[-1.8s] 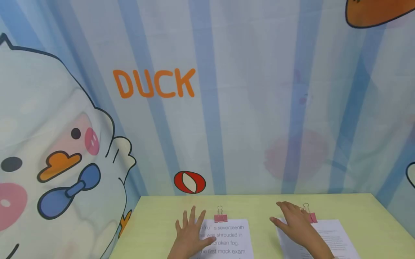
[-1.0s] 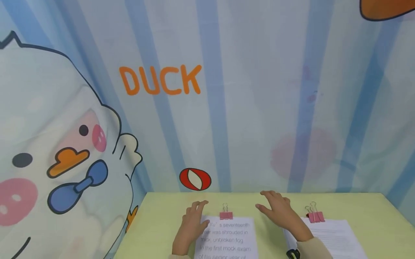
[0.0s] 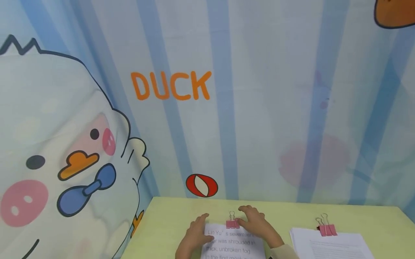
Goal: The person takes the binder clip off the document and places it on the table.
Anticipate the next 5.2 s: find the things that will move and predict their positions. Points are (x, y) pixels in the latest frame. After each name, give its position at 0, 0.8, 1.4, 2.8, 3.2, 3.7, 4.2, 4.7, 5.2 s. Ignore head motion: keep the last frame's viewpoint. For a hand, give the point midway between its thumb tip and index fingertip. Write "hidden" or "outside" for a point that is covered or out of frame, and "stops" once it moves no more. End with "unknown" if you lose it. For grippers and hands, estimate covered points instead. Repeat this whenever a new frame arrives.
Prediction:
pink binder clip: (233, 224) (230, 224) (231, 222) (232, 217) (238, 213) (250, 214) (261, 219) (274, 229) (277, 237)
left hand: (210, 220) (215, 227) (214, 227) (215, 229) (215, 227) (216, 227) (214, 228) stops
right hand: (234, 208) (226, 214) (224, 207) (225, 202) (231, 198) (242, 198) (253, 203) (268, 214) (267, 218)

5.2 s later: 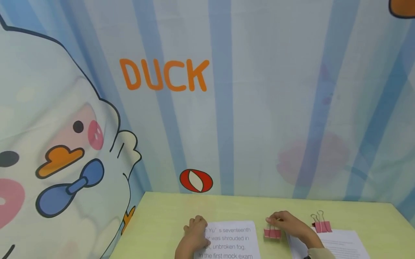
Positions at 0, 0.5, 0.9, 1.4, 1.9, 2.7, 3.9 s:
left hand: (209, 227) (209, 227) (209, 227) (209, 223) (210, 220) (223, 211) (262, 209)
right hand: (262, 214) (262, 219) (262, 219) (262, 220) (263, 217) (270, 209) (296, 199)

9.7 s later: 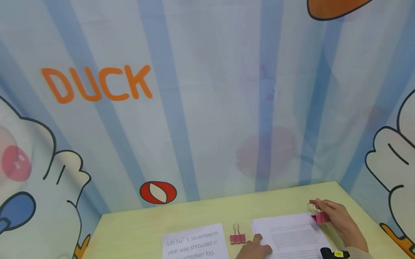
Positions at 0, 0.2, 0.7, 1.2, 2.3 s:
pink binder clip: (321, 217) (328, 222) (328, 227) stops
left hand: (273, 257) (273, 257) outside (270, 254) (252, 225)
right hand: (304, 195) (310, 200) (311, 203) (311, 203) (303, 192)

